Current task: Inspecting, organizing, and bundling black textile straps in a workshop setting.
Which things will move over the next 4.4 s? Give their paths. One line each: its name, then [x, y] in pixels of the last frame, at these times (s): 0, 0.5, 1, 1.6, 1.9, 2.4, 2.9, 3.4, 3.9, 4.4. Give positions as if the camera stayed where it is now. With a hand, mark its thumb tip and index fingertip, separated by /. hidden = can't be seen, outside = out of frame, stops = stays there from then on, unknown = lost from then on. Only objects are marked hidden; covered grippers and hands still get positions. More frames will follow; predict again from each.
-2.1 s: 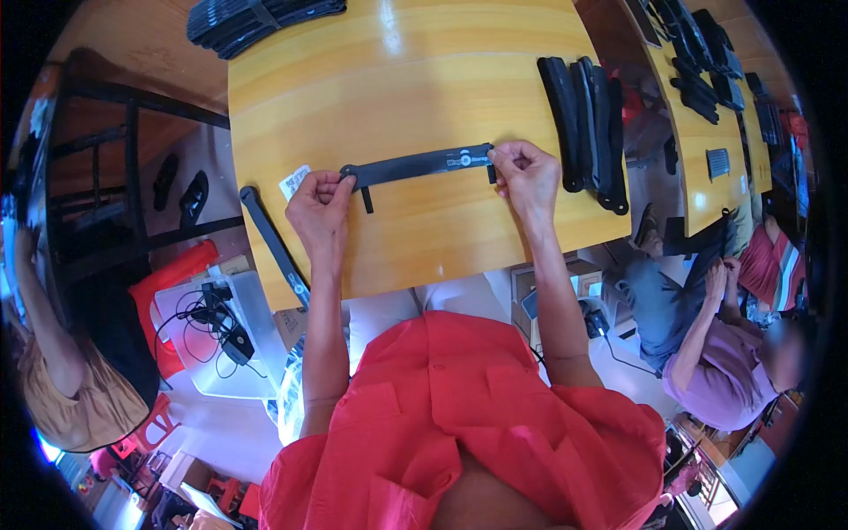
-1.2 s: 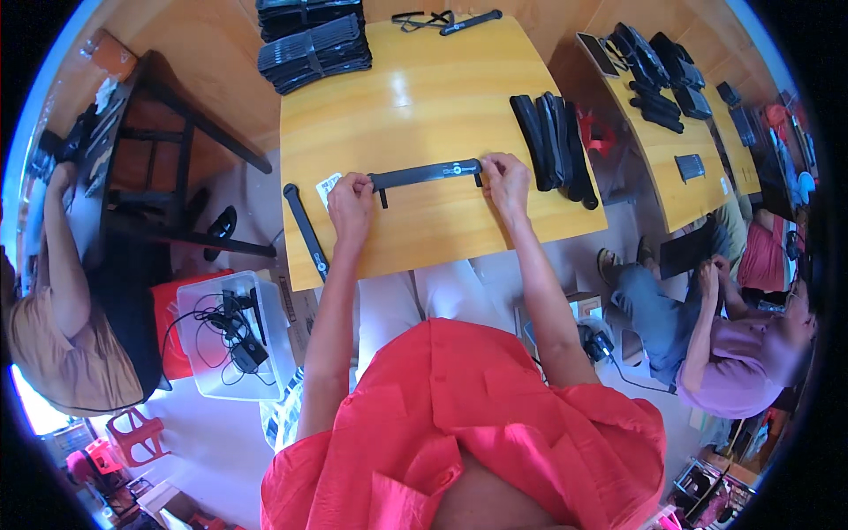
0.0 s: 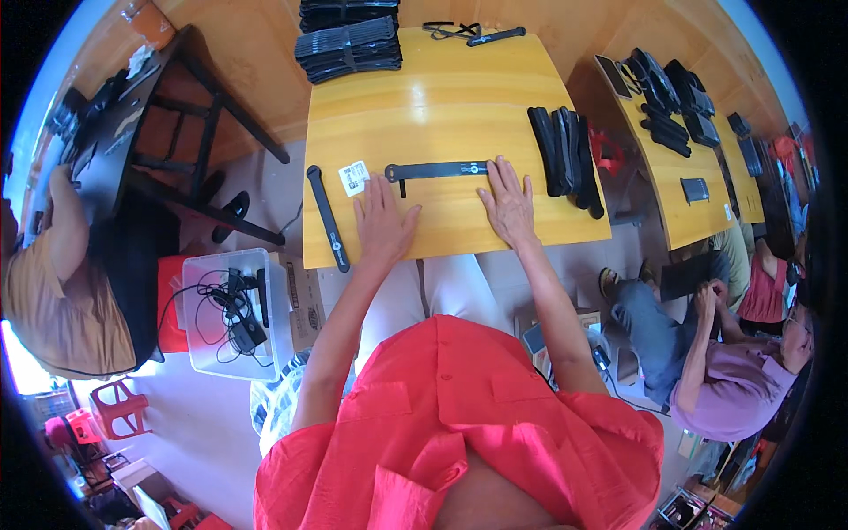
small stack of black straps: [326, 219] [326, 219] [330, 245] [375, 228] [383, 214] [368, 213] [363, 225] [360, 227] [366, 226] [376, 225]
left hand: [412, 209]/[383, 179] [304, 281]/[309, 273] [350, 267]/[360, 260] [389, 255]/[400, 253] [400, 238]/[412, 237] [403, 245]/[405, 235] [407, 256]/[404, 243] [408, 254]/[402, 242] [412, 259]/[410, 245] [415, 262]/[418, 246]
right hand: [483, 191]/[494, 162] [351, 272]/[350, 239] [364, 288]/[361, 264] [417, 287]/[404, 263] [427, 270]/[417, 250] [430, 266]/[421, 252] [437, 274]/[423, 263] [434, 272]/[422, 260] [435, 267]/[429, 261] [433, 269]/[430, 263]

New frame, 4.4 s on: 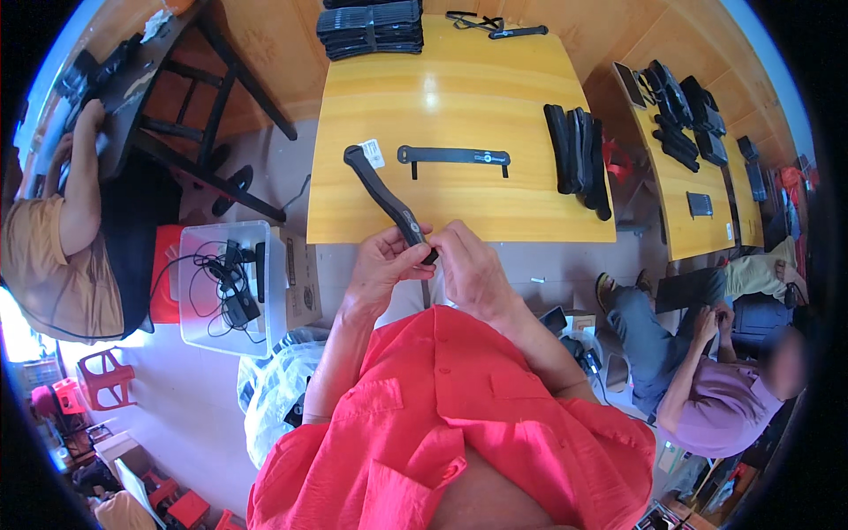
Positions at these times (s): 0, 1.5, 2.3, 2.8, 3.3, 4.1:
small stack of black straps: [388, 203] [475, 215] [497, 237] [346, 192] [357, 190] [346, 176]
black strap with white logo: hidden [491, 216] [558, 151] [575, 168] [541, 219] [454, 244]
left hand: [424, 243]/[428, 228] [453, 275]/[472, 270] [460, 287]/[463, 308] [353, 222]/[364, 220] [363, 222]/[347, 207] [442, 251]/[442, 250]
right hand: [442, 252]/[441, 245] [507, 196]/[503, 196] [598, 98]/[595, 101] [605, 117]/[597, 119] [576, 187]/[570, 185] [502, 239]/[497, 232]

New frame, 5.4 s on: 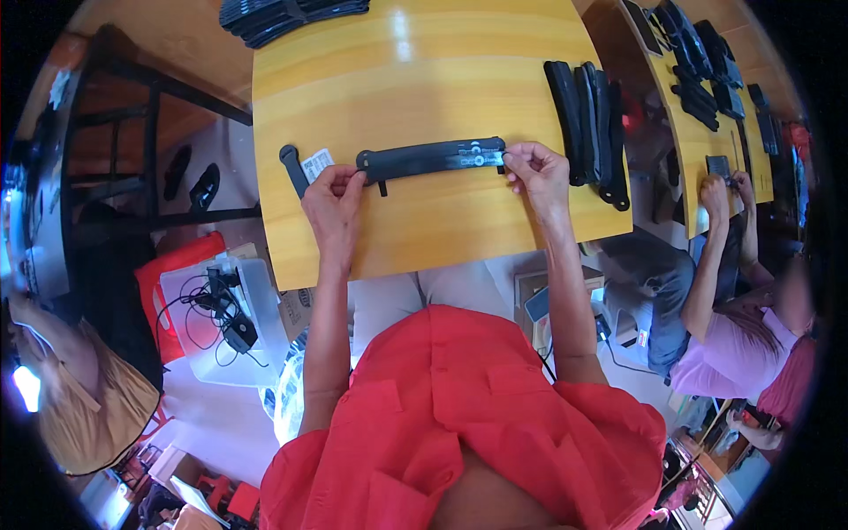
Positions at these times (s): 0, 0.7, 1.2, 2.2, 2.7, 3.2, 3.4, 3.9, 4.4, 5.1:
left hand: [358, 175]/[355, 173] [362, 173]/[357, 171] [360, 172]/[355, 172] [360, 170]/[355, 170] [361, 167]/[355, 168] [362, 164]/[354, 167] [360, 162]/[353, 166] [353, 164]/[339, 155] [426, 203]/[400, 157] [328, 222]/[309, 201]

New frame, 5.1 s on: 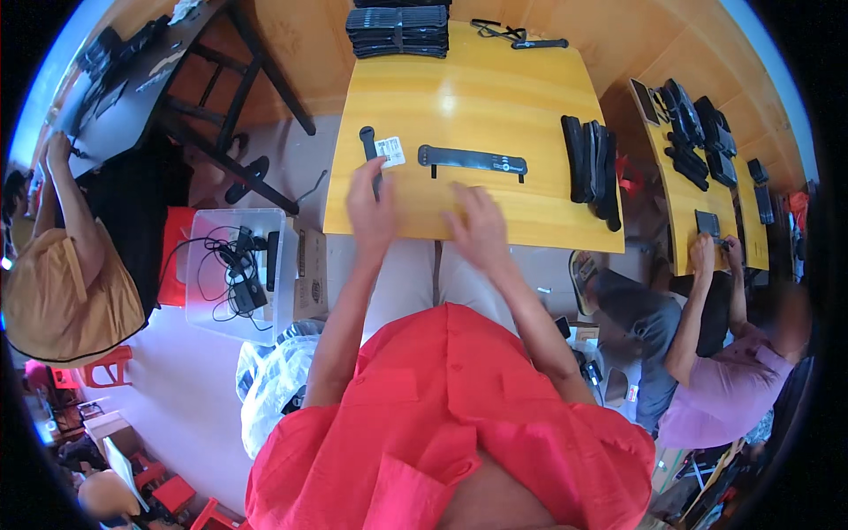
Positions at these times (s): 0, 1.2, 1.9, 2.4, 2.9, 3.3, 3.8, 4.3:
small stack of black straps: [372, 162] [423, 177] [437, 176] [435, 179] [429, 180] [423, 181] [438, 179] [469, 173]
left hand: [390, 178]/[379, 162] [450, 217]/[453, 210] [466, 219]/[466, 211] [464, 219]/[463, 212] [465, 222]/[458, 213] [466, 222]/[458, 213] [471, 226]/[467, 211] [471, 241]/[473, 222]
right hand: [449, 216]/[458, 185] [471, 245]/[467, 222] [485, 244]/[482, 226] [491, 245]/[486, 233] [491, 245]/[489, 237] [492, 243]/[489, 233] [491, 233]/[491, 231] [485, 231]/[489, 228]

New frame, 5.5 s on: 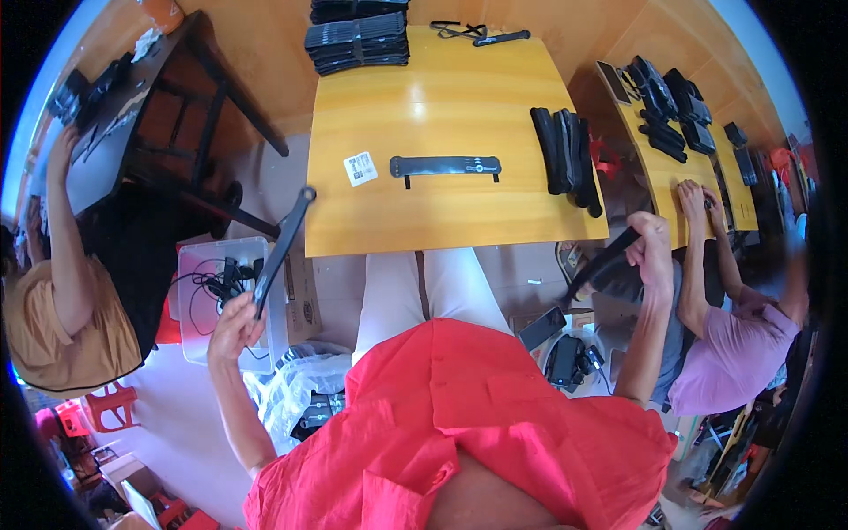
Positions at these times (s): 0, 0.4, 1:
small stack of black straps: [278, 252] [339, 197] [326, 210]
black strap with white logo: [596, 264] [535, 245] [538, 275]
left hand: [256, 301]/[267, 307] [342, 238]/[341, 249] [338, 238]/[334, 244]
right hand: [636, 214]/[634, 232] [577, 246]/[575, 244] [568, 258]/[562, 251]

